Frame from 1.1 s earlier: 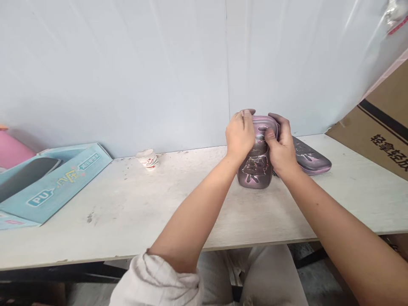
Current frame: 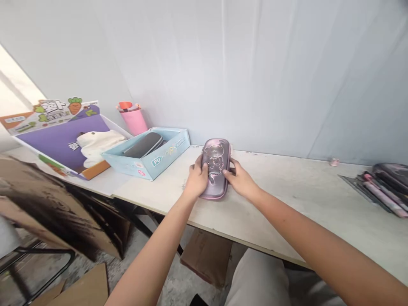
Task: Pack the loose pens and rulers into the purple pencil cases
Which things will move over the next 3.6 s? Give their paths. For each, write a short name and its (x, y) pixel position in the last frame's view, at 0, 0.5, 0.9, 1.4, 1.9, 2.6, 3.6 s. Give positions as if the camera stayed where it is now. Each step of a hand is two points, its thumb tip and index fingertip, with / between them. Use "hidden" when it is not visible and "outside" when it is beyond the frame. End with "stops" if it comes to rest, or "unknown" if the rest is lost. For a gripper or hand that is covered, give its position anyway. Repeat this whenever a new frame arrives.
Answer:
purple pencil case with embossed lid: (215, 168) (202, 169) (201, 163) stops
purple pencil case with pink lining: (393, 177) (393, 177) (393, 177) (393, 184) (340, 173) (303, 151) (286, 154)
bunch of pens and rulers: (377, 194) (377, 194) (377, 194) (349, 183) (315, 174) hidden (311, 173)
left hand: (207, 164)/(202, 155) (200, 160)/(197, 156) (315, 180)/(311, 170) outside/(399, 177) (366, 196)/(347, 171) unknown
right hand: (224, 170)/(228, 158) (216, 169)/(215, 165) (324, 166)/(316, 164) outside (380, 172)/(377, 168) (325, 165)/(333, 150) (338, 168)/(338, 167)

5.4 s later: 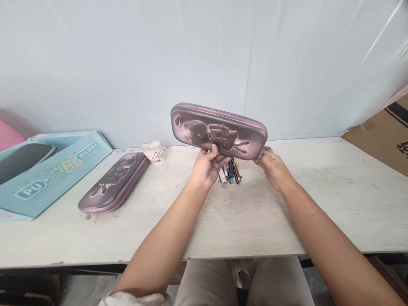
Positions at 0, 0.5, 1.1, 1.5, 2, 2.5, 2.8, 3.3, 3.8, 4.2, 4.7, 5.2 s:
purple pencil case with pink lining: (219, 131) (231, 140) (290, 150) (306, 160) (306, 165) (302, 168) stops
bunch of pens and rulers: (229, 173) (229, 173) (229, 173) (229, 173) (229, 173) (227, 167) (217, 167) (224, 168) stops
thick pale pink marker: (222, 175) (222, 175) (222, 175) (222, 175) (222, 175) (225, 175) (227, 176) (230, 176) (230, 165) (215, 173) (215, 173) (216, 162)
black pen: hidden hidden hidden hidden hidden hidden hidden hidden hidden hidden (231, 165) (241, 152)
left hand: (220, 143)/(218, 145) (228, 150)/(226, 151) (295, 154)/(277, 145) (292, 156)/(288, 155) (283, 179)/(284, 170) (221, 166)/(213, 164) (216, 168)/(212, 169) (232, 162)/(237, 173) (233, 156)/(236, 167) (211, 154)/(218, 161) (209, 157)/(214, 160) (219, 158)/(223, 157)
right hand: (257, 156)/(255, 163) (274, 145)/(267, 147) (312, 164)/(307, 167) (326, 165)/(320, 164) (301, 176)/(295, 165) (259, 170)/(256, 169) (225, 170)/(222, 169) (231, 160)/(226, 160) (233, 160)/(230, 157) (248, 161)/(245, 160) (234, 174)/(236, 169) (252, 157)/(251, 155)

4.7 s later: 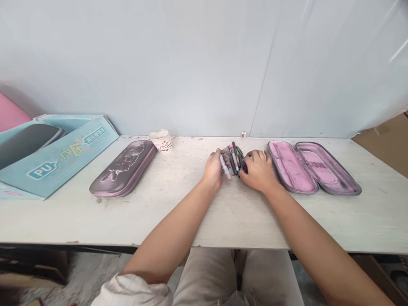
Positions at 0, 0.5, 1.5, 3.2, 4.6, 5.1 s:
bunch of pens and rulers: (235, 161) (235, 161) (235, 161) (241, 163) (247, 158) (247, 158)
thick pale pink marker: (224, 166) (226, 155) hidden (230, 157) (292, 147) (311, 158)
black pen: (240, 159) (252, 147) hidden hidden hidden hidden
left hand: (219, 149)/(224, 153) (230, 151)/(233, 151) (239, 160)/(245, 155) (230, 146)/(231, 154) (307, 141)/(303, 145) (313, 176)/(308, 170)
right hand: (242, 168)/(244, 163) (263, 153)/(262, 150) (271, 147)/(268, 151) (257, 153)/(239, 150) (308, 160)/(309, 161) (323, 167)/(323, 165)

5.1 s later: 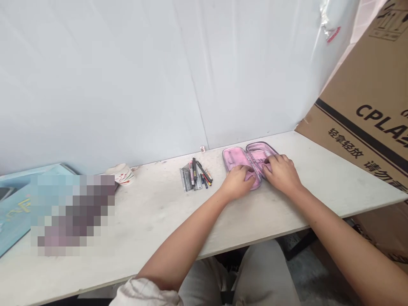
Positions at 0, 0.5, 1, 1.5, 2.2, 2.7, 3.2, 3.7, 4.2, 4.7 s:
bunch of pens and rulers: (196, 175) (189, 179) (192, 176) (196, 175) (196, 175) (199, 177) (188, 180) stops
thick pale pink marker: (255, 160) (274, 164) stops
black pen: hidden hidden (187, 177) (237, 168) hidden hidden hidden hidden hidden hidden
slim white and pink pen: (194, 168) (194, 168) hidden hidden hidden hidden (190, 170) (190, 173) (174, 178) (188, 175)
left hand: (254, 177)/(253, 172) (181, 186)/(186, 182) (189, 182)/(188, 187) (238, 170)/(233, 161) (269, 176)/(267, 170) (194, 180)/(199, 174) (179, 181)/(180, 179) (184, 182)/(190, 188) (161, 175)/(162, 176) (170, 179)/(170, 179)
right hand: (264, 166)/(267, 164) (190, 193)/(196, 188) (192, 190)/(196, 187) (245, 175)/(248, 173) (283, 168)/(286, 167) (219, 177)/(224, 176) (187, 180)/(194, 177) (179, 176)/(182, 165) (180, 177)/(184, 189) (189, 175)/(192, 173)

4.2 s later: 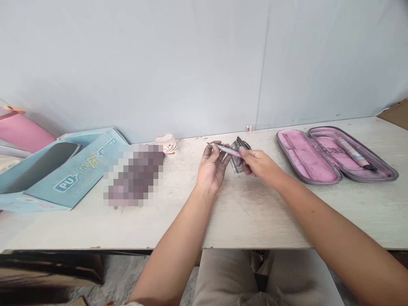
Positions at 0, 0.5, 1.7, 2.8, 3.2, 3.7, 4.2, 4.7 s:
slim white and pink pen: (228, 150) (242, 149) (265, 151) (254, 154) (267, 153) (258, 159) (266, 151) (266, 144)
left hand: (218, 144)/(218, 145) (226, 150)/(223, 151) (239, 154)/(231, 156) (242, 160)/(245, 155) (253, 164)/(257, 160) (251, 164)/(253, 160) (243, 158)/(244, 154) (241, 159)/(245, 154)
right hand: (241, 149)/(239, 164) (248, 149)/(248, 148) (270, 152)/(272, 152) (261, 156)/(256, 156) (260, 152)/(262, 145) (255, 156)/(257, 143) (274, 154)/(274, 151) (285, 139)/(279, 138)

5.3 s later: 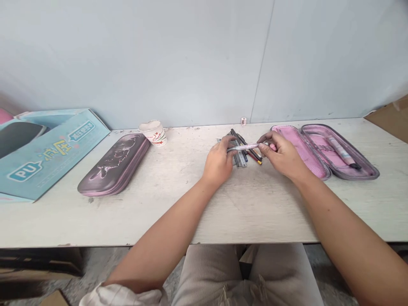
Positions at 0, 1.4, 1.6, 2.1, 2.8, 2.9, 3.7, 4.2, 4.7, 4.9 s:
slim white and pink pen: (250, 147) (248, 147) (246, 148) (253, 154) (227, 136) (228, 137) (255, 158) (256, 154) (345, 112) (344, 131)
left hand: (233, 152)/(236, 140) (231, 152)/(236, 140) (231, 152)/(235, 140) (237, 155)/(245, 154) (231, 138)/(238, 145) (233, 140)/(236, 150) (256, 164)/(251, 167) (258, 153)/(259, 167) (342, 130)/(338, 138) (350, 148)/(336, 148)
right hand: (260, 143)/(261, 147) (255, 148)/(254, 148) (256, 147)/(254, 148) (256, 145)/(264, 163) (255, 146)/(258, 145) (259, 145)/(263, 139) (286, 126)/(283, 128) (264, 132)/(252, 141) (343, 121)/(324, 125) (350, 132)/(347, 136)

